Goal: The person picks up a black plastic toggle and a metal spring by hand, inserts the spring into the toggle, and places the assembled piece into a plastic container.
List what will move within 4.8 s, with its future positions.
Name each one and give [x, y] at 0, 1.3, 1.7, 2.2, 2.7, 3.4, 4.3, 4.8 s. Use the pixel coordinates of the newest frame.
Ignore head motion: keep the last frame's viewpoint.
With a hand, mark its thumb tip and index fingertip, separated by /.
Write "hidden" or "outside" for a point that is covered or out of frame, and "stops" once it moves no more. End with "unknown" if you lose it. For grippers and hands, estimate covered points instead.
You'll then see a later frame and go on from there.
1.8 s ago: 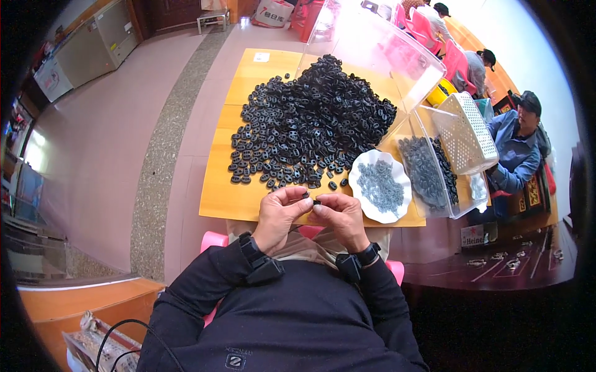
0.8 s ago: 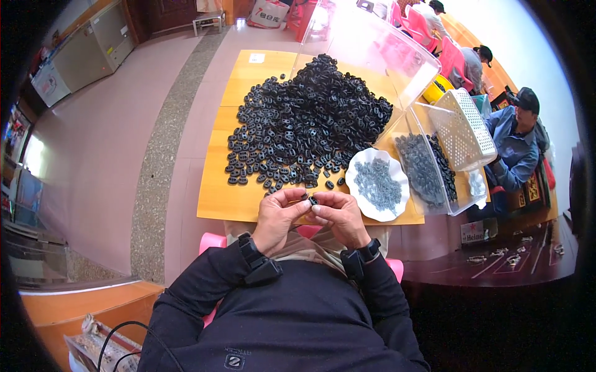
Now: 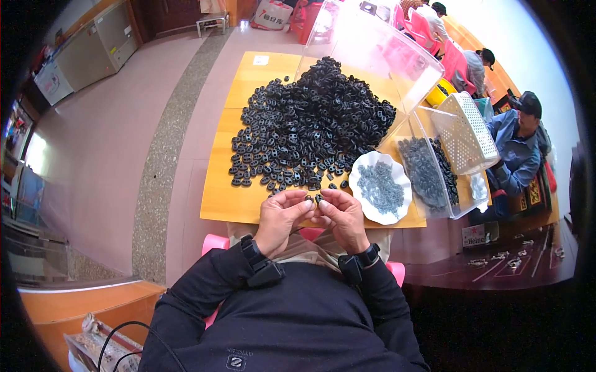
black toggle housing: [319, 198] [319, 198] [317, 199] [317, 199] [317, 199] [319, 204] [318, 200] [247, 195]
black toggle plunger with spring: [308, 198] [310, 201] [311, 200] [313, 200] [314, 200] [318, 204] [317, 201] [247, 195]
left hand: [307, 202]/[306, 194] [309, 205]/[310, 197] [309, 204]/[311, 197] [309, 203]/[312, 197] [309, 204]/[312, 197] [313, 208]/[315, 203] [315, 205]/[318, 199] [244, 198]/[246, 189]

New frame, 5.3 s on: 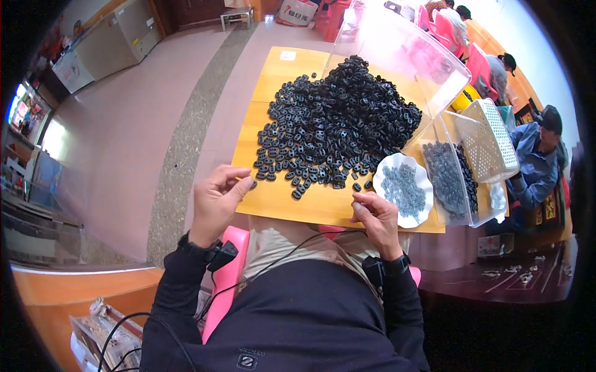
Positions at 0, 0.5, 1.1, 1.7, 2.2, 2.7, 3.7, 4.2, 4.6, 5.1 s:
black toggle housing: [253, 185] hidden hidden [255, 188] [327, 219] [438, 177] hidden hidden hidden hidden
black toggle plunger with spring: [253, 185] hidden hidden [255, 188] [327, 219] [438, 177] hidden hidden hidden hidden
black toggle plunger: hidden hidden hidden [322, 189] hidden hidden hidden [334, 223] [330, 216] [330, 216]
left hand: [248, 182]/[249, 174] [205, 364]/[222, 371] [256, 254]/[244, 248] [253, 190]/[253, 182] [320, 222]/[322, 216] [313, 203]/[314, 200] [305, 200]/[306, 200] [328, 225]/[332, 223] [327, 218]/[333, 212] [326, 217]/[331, 212]
right hand: [357, 205]/[353, 196] [339, 205]/[335, 189] [332, 202]/[327, 187] [332, 206]/[329, 193] [330, 227]/[328, 213] [439, 185]/[443, 176] [331, 225]/[333, 217] [338, 231]/[339, 223] [395, 198]/[399, 192] [410, 194]/[411, 196]

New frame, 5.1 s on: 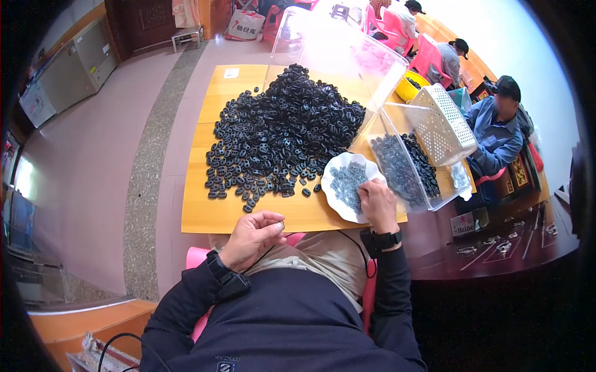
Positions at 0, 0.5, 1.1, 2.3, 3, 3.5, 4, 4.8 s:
black toggle plunger: [282, 224] [282, 222] [295, 221] [309, 218] [310, 221] [310, 220] [307, 218] [304, 217]
small metal spring: hidden [359, 190] [350, 193] [312, 216] [319, 213] [313, 217] [314, 215] [308, 216]
left hand: [278, 226]/[282, 219] [278, 223]/[281, 217] [289, 222]/[293, 217] [306, 216]/[312, 220] [306, 215]/[311, 219] [303, 215]/[308, 218] [301, 216]/[307, 215] [297, 217]/[301, 212]
right hand: [362, 189]/[364, 191] [361, 190]/[362, 189] [351, 194]/[348, 197] [316, 218]/[314, 217] [322, 213]/[322, 211] [318, 218]/[317, 211] [317, 216]/[314, 214] [312, 217]/[310, 217]

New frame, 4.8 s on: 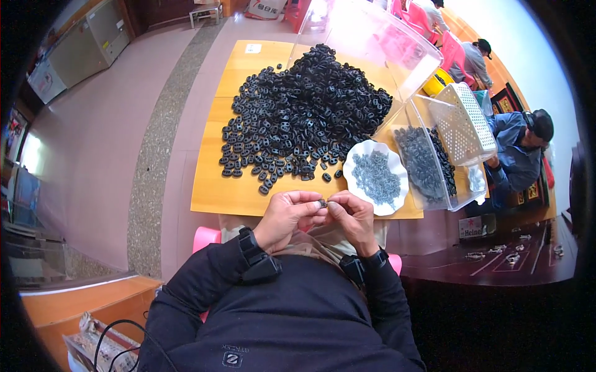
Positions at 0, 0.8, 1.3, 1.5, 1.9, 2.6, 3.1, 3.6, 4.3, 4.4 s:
black toggle plunger: [322, 203] [323, 204] [323, 205] [324, 206] [323, 207] [322, 204] [321, 204] [321, 205] [299, 187] [300, 188]
small metal spring: [327, 203] [326, 204] [326, 205] [326, 206] [326, 206] [325, 204] [324, 204] [323, 204] [301, 186] [302, 187]
left hand: [316, 203]/[320, 198] [316, 204]/[320, 200] [316, 205]/[319, 200] [317, 206]/[321, 201] [318, 208]/[321, 202] [317, 205]/[320, 199] [315, 204]/[319, 200] [316, 204]/[319, 200] [297, 189]/[296, 184] [296, 190]/[296, 185]
right hand: [331, 204]/[329, 203] [331, 204]/[327, 205] [332, 204]/[328, 204] [330, 205]/[328, 205] [330, 208]/[327, 208] [330, 205]/[327, 204] [329, 205]/[326, 206] [327, 205]/[324, 204] [333, 198]/[333, 184] [332, 195]/[333, 180]

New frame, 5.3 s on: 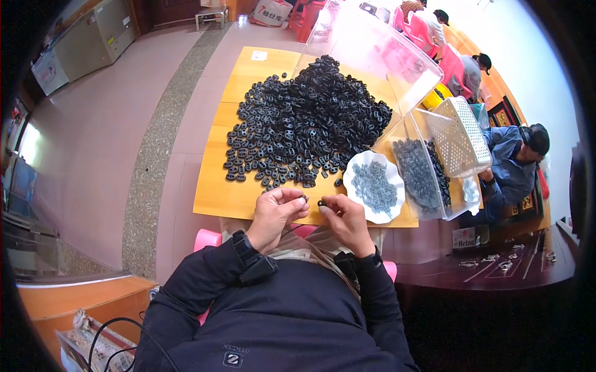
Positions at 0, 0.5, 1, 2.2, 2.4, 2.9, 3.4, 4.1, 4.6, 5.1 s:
black toggle plunger: [304, 198] [306, 199] [305, 200] [309, 201] [309, 201] [310, 202] [312, 203] [316, 206] [318, 209] [320, 211]
left hand: [301, 200]/[301, 195] [304, 201]/[304, 196] [306, 205]/[305, 196] [308, 205]/[307, 198] [308, 204]/[307, 198] [308, 205]/[308, 200] [309, 206]/[310, 201] [310, 208]/[312, 205] [311, 209]/[315, 207] [315, 211]/[317, 211]

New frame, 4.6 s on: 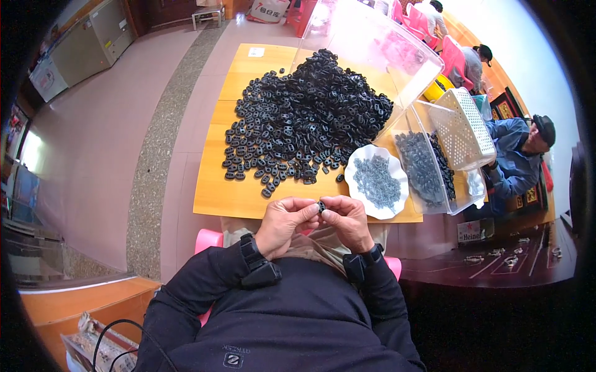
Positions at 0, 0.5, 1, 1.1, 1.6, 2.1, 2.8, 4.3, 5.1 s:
black toggle plunger: [319, 206] [322, 207] [323, 205] [323, 204] [406, 180] [469, 170] hidden hidden hidden
black toggle housing: [321, 206] [323, 207] [324, 205] [324, 204] [406, 180] [469, 170] hidden hidden hidden
right hand: [325, 213]/[322, 200] [325, 214]/[322, 203] [326, 212]/[322, 198] [326, 212]/[323, 197] [402, 189]/[407, 175] [467, 175]/[476, 164] [379, 182]/[380, 173] [326, 202]/[327, 197] [370, 191]/[371, 188]

